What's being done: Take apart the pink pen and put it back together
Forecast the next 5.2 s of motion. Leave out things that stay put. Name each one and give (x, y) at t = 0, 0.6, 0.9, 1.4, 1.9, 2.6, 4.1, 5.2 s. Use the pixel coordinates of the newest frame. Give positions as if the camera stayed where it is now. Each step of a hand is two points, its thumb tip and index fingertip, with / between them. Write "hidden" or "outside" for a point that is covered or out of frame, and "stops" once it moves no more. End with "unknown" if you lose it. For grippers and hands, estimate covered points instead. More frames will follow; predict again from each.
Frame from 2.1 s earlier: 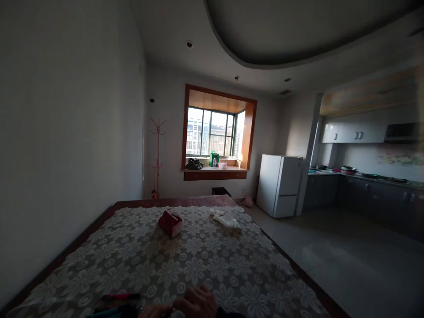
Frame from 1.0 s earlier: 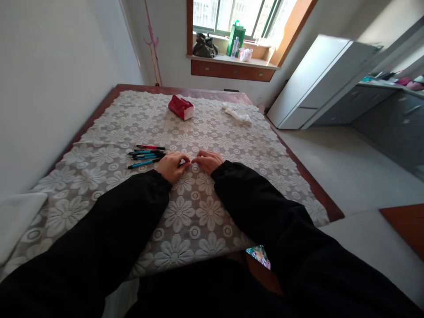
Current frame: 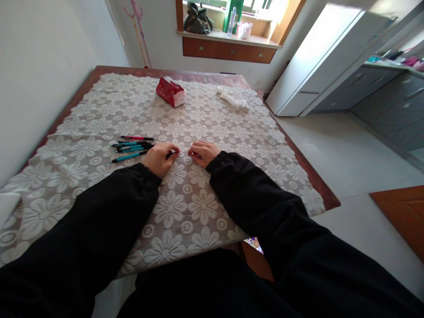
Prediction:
pink pen barrel: (194, 154) (194, 155) (195, 155) (209, 145) (209, 141) (210, 136) (193, 161) (193, 161)
right hand: (191, 156)/(189, 157) (191, 156)/(189, 157) (187, 158)/(189, 157) (205, 147)/(201, 147) (196, 151)/(189, 152) (197, 146)/(191, 150) (198, 154)/(198, 153) (201, 153)/(200, 153)

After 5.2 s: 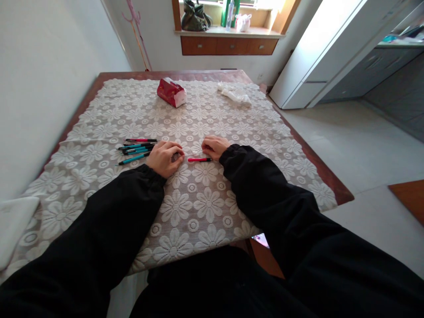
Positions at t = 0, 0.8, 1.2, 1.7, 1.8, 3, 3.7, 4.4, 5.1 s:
left hand: (183, 157)/(183, 155) (185, 158)/(185, 158) (184, 156)/(184, 157) (168, 151)/(176, 142) (167, 155)/(175, 141) (177, 152)/(183, 149) (178, 152)/(184, 149) (176, 153)/(182, 149) (182, 154)/(187, 149)
right hand: (204, 152)/(203, 151) (195, 155)/(196, 155) (193, 153)/(193, 154) (198, 148)/(199, 148) (199, 147)/(200, 147) (199, 147)/(200, 147) (199, 147)/(200, 146) (199, 146)/(200, 146) (196, 148)/(197, 148)

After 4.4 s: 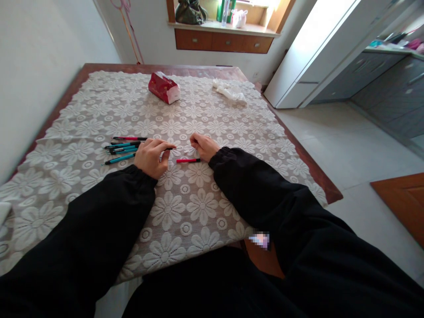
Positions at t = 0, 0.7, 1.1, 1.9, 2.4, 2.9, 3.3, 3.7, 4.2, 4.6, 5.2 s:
pink pen barrel: (188, 161) (188, 161) (188, 161) (188, 161) (188, 161) (188, 161) (188, 161) (188, 161) (188, 161) (187, 162) (188, 142)
black pen grip section: (169, 148) (174, 152) (177, 156) (170, 151) (170, 150) (170, 150) (168, 149) (168, 150) (166, 149) stops
thin ink refill: hidden hidden (186, 152) (188, 153) (189, 153) (186, 147) (186, 146) (185, 145) (184, 145) (181, 141) hidden
left hand: (169, 152)/(175, 148) (175, 154)/(180, 149) (178, 158)/(184, 154) (168, 154)/(174, 151) (170, 152)/(176, 151) (164, 158)/(186, 147) (164, 158)/(185, 145) (164, 159)/(186, 146) (163, 158)/(185, 144) (159, 155)/(179, 140) (160, 156)/(181, 141)
right hand: (193, 146)/(194, 145) (190, 147)/(191, 148) (183, 154)/(183, 151) (191, 147)/(189, 148) (189, 147)/(188, 147) (186, 147)/(191, 144) (185, 148)/(188, 142) (185, 147)/(187, 143) (184, 150)/(184, 141) (181, 172)/(184, 162) (189, 143)/(184, 143)

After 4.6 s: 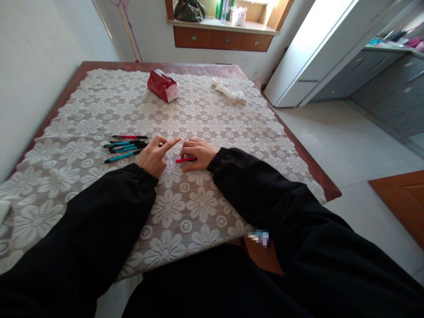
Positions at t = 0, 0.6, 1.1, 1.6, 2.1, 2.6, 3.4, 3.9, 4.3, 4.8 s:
pink pen barrel: (187, 160) (188, 141) (188, 143) (185, 148) (186, 148) (186, 149) (183, 149) (183, 150) (184, 146) (184, 145)
black pen grip section: (162, 144) (163, 145) (165, 145) (172, 149) (172, 151) (172, 151) (171, 151) (171, 151) (169, 148) (174, 148)
left hand: (159, 153)/(179, 138) (160, 154)/(180, 140) (161, 155)/(181, 142) (175, 151)/(178, 146) (176, 152)/(178, 149) (176, 152)/(178, 149) (177, 152)/(178, 149) (176, 152)/(177, 149) (175, 150)/(176, 147) (172, 147)/(171, 155)
right hand: (180, 170)/(184, 161) (188, 141)/(183, 142) (187, 146)/(183, 143) (185, 149)/(181, 148) (184, 152)/(180, 147) (182, 152)/(182, 147) (182, 151)/(183, 149) (182, 150)/(185, 149) (181, 152)/(183, 146) (184, 144)/(186, 145)

